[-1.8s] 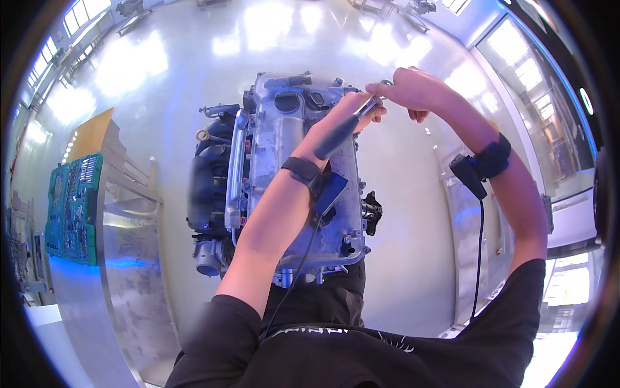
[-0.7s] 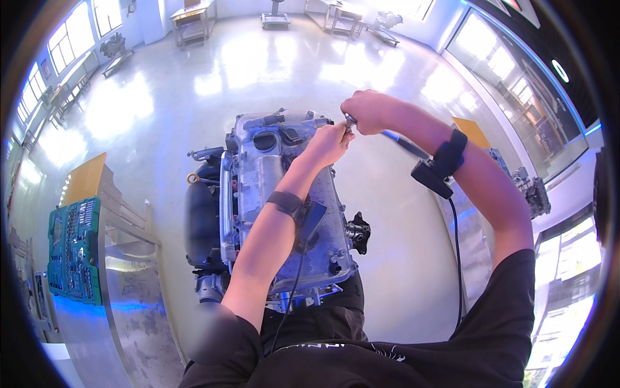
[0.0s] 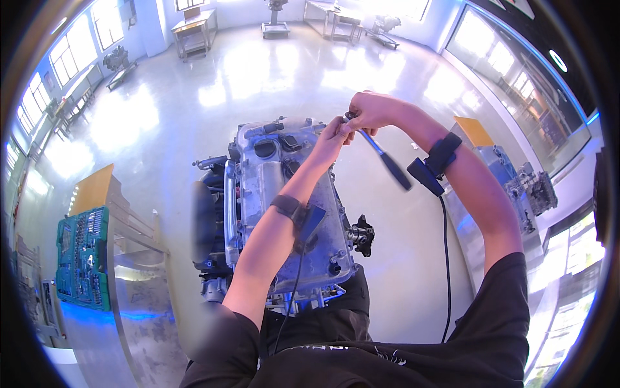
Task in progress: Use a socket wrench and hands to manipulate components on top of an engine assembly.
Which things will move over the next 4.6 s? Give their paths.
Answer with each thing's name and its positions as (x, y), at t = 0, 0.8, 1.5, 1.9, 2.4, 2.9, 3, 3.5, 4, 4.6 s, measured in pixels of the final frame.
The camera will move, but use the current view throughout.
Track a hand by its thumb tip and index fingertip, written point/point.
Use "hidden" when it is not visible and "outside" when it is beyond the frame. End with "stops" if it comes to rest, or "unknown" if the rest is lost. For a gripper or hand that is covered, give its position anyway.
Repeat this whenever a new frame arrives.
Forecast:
ratchet socket wrench with dark handle: (379, 151) (356, 124) (393, 149) (353, 107) (382, 138) (361, 109) (373, 121) (333, 125) (337, 124) (388, 144)
left hand: (350, 122)/(357, 126) (352, 121)/(360, 124) (357, 127)/(360, 125) (346, 123)/(350, 126) (348, 122)/(355, 123) (343, 121)/(348, 120) (347, 123)/(352, 119) (337, 120)/(346, 128) (335, 128)/(337, 131) (352, 140)/(351, 138)
right hand: (350, 126)/(361, 125) (365, 123)/(357, 119) (362, 132)/(365, 127) (352, 122)/(343, 120) (359, 130)/(356, 122) (353, 122)/(346, 119) (355, 124)/(350, 120) (348, 136)/(348, 127) (342, 127)/(341, 118) (338, 122)/(345, 121)

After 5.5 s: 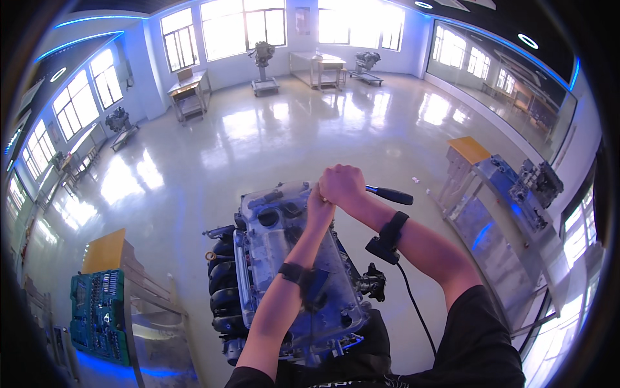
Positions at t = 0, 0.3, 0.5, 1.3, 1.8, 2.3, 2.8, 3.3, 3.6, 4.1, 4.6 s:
ratchet socket wrench with dark handle: (373, 190) (374, 183) (373, 175) (373, 174) (381, 193) (374, 174) (361, 163) (375, 188) (371, 169) (379, 178) (401, 184)
left hand: (337, 185)/(336, 184) (334, 190)/(333, 187) (341, 194)/(341, 191) (340, 191)/(344, 194) (336, 192)/(340, 190) (341, 190)/(346, 192) (342, 195)/(341, 199) (340, 190)/(341, 192) (350, 189)/(350, 182) (354, 183)/(357, 177) (359, 184)/(360, 177)
right hand: (328, 182)/(334, 183) (332, 183)/(336, 182) (335, 180)/(339, 180) (330, 177)/(337, 177) (335, 180)/(339, 180) (333, 179)/(338, 178) (327, 184)/(332, 180) (328, 183)/(332, 179) (324, 182)/(329, 176) (339, 178)/(343, 174) (346, 175)/(352, 172)

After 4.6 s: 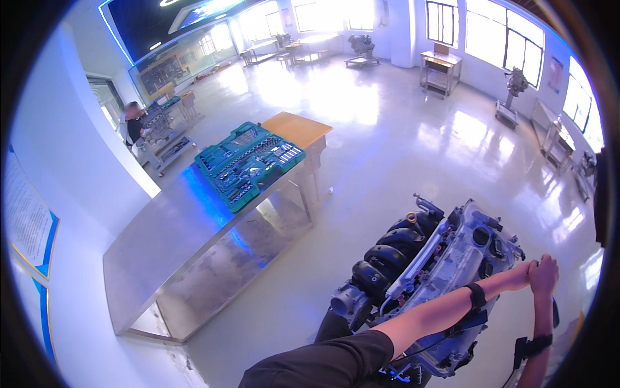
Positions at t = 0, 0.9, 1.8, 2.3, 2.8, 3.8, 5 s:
ratchet socket wrench with dark handle: (554, 304) (547, 297) (546, 299) (547, 300) (549, 313) (544, 293) (543, 276)
left hand: (538, 273)/(542, 269) (528, 272)/(528, 271) (530, 270)/(523, 275) (530, 271)/(525, 275) (521, 285)/(521, 286) (527, 275)/(526, 278) (524, 258)/(524, 253)
right hand: (539, 257)/(543, 259) (536, 250)/(542, 255) (535, 267)/(535, 267) (534, 267)/(533, 269) (537, 265)/(547, 258) (536, 259)/(541, 262) (532, 248)/(534, 241)

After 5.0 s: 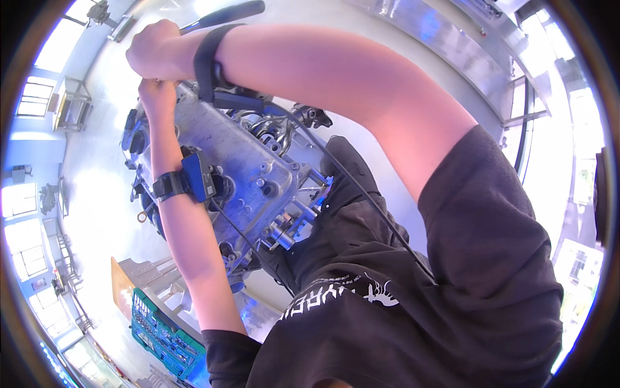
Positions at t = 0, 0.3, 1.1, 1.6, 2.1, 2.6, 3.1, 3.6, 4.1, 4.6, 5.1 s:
ratchet socket wrench with dark handle: (201, 23) (205, 20) (218, 13) (214, 15) (212, 12) (208, 15) (200, 12) (202, 13) (184, 87) (175, 23) (227, 56)
left hand: (170, 64)/(168, 63) (175, 57)/(179, 57) (179, 55)/(184, 58) (177, 56)/(184, 62) (176, 56)/(185, 61) (175, 60)/(182, 62) (173, 64)/(176, 60) (179, 53)/(182, 48) (177, 57)/(177, 50) (181, 52)/(183, 49) (183, 53)/(183, 51)
right hand: (148, 64)/(146, 58) (154, 59)/(153, 54) (162, 58)/(164, 54) (162, 58)/(167, 54) (162, 52)/(169, 50) (157, 56)/(163, 50) (156, 58)/(164, 54) (152, 50)/(166, 33) (141, 63)/(163, 44) (171, 48)/(157, 44) (177, 50)/(175, 33)

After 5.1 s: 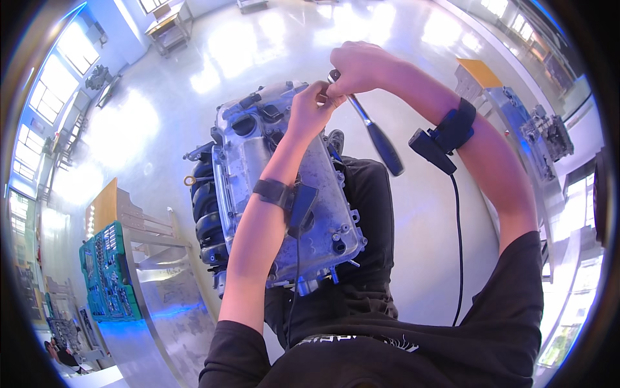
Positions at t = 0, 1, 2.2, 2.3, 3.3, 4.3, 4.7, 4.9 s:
ratchet socket wrench with dark handle: (369, 124) (375, 96) (342, 58) (336, 57) (336, 57) (335, 53) (366, 115) (326, 74)
right hand: (346, 90)/(350, 75) (324, 84)/(329, 68) (345, 71)/(324, 69) (347, 69)/(330, 67) (328, 81)/(317, 72) (338, 73)/(327, 72) (333, 83)/(331, 65) (338, 73)/(316, 67)

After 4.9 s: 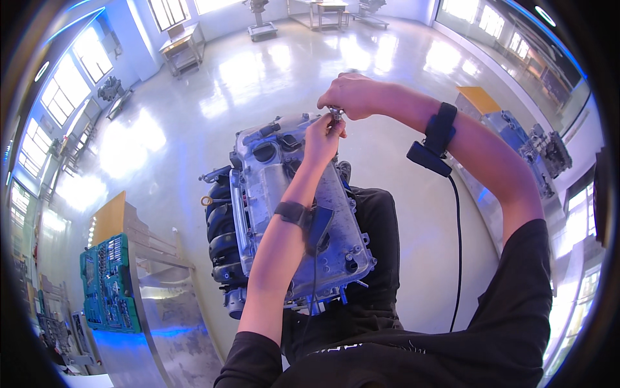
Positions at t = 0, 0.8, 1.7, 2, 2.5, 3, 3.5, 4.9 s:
ratchet socket wrench with dark handle: (338, 109) (341, 113) (341, 113) (342, 99) (385, 129) (333, 120) (369, 103) (363, 104)
left hand: (342, 120)/(341, 118) (344, 120)/(343, 119) (341, 119)/(343, 121) (342, 118)/(340, 119) (347, 123)/(345, 121) (340, 120)/(341, 122) (343, 121)/(344, 125) (355, 131)/(353, 132)
right hand: (350, 108)/(330, 102) (339, 112)/(330, 101) (346, 112)/(329, 104) (343, 110)/(322, 107) (337, 116)/(338, 110) (340, 119)/(326, 111) (346, 120)/(335, 117) (337, 112)/(344, 112)

